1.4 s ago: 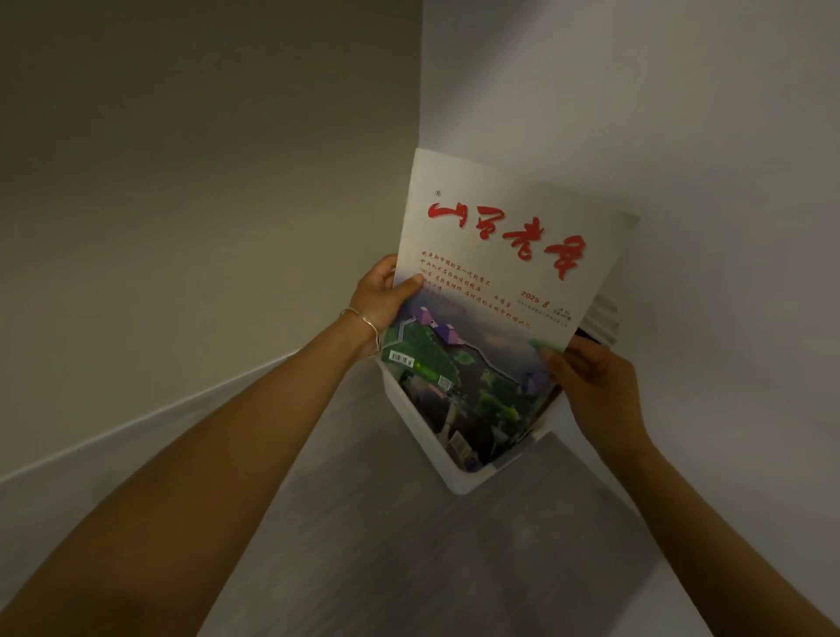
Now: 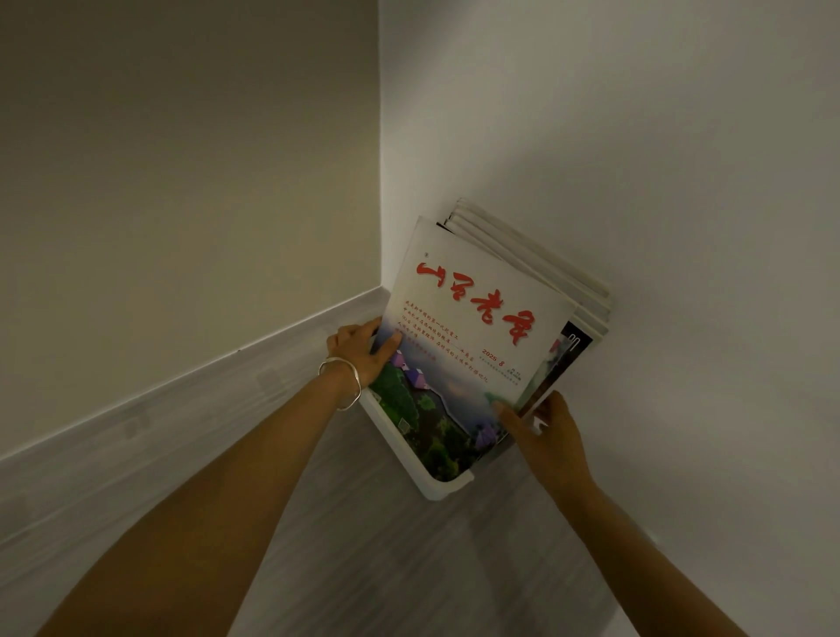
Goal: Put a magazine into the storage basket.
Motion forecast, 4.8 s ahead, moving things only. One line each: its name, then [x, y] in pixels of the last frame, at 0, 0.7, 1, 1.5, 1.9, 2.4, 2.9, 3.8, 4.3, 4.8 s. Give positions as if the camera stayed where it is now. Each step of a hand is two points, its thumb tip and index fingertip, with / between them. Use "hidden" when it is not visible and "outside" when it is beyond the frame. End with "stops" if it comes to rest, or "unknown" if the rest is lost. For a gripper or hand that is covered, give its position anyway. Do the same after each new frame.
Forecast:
white magazine with red title: [462, 344] [438, 399] [442, 391] [441, 391] [444, 375] [445, 382] [444, 376] [444, 373] [508, 410] [599, 471]
stack of magazines: [528, 273] [472, 274] [473, 269] [470, 272] [464, 268] [468, 282] [468, 272] [468, 264] [566, 281] [696, 350]
white plastic storage basket: [430, 462] [421, 517] [417, 514] [417, 474] [417, 474] [417, 474] [417, 474] [418, 477] [463, 542] [543, 601]
left hand: [397, 334]/[382, 327] [366, 420]/[341, 403] [370, 398]/[347, 394] [411, 309]/[404, 309] [403, 319]/[383, 294] [407, 335]/[395, 320] [390, 308]/[390, 309] [389, 356]/[386, 345] [441, 372]/[434, 355] [536, 415]/[523, 398]
right hand: [496, 405]/[528, 385] [485, 411]/[502, 375] [489, 409]/[505, 374] [481, 386]/[493, 359] [485, 385]/[501, 356] [475, 389]/[489, 385] [481, 380]/[503, 349] [479, 400]/[502, 371] [545, 455]/[582, 425] [643, 536]/[690, 505]

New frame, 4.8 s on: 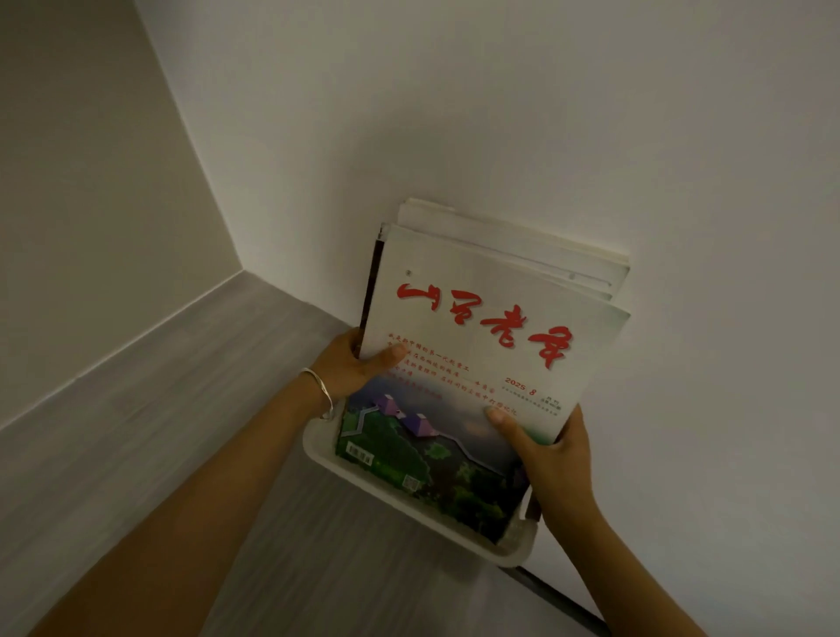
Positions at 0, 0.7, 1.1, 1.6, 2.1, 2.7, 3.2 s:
stack of magazines: [509, 247] [539, 257] [516, 259] [516, 255] stops
white plastic storage basket: [417, 502] [430, 486] [431, 485] [434, 491] [433, 490] [442, 494] [438, 499]
left hand: [401, 347]/[392, 337] [415, 342]/[408, 323] [410, 344]/[400, 321] [388, 375]/[378, 350] [423, 370]/[406, 322] [370, 370]/[359, 353] [373, 374]/[361, 354]
right hand: [497, 417]/[534, 381] [507, 414]/[542, 377] [504, 410]/[540, 372] [496, 417]/[545, 387] [486, 427]/[543, 378] [513, 457]/[538, 427] [510, 449]/[540, 427]

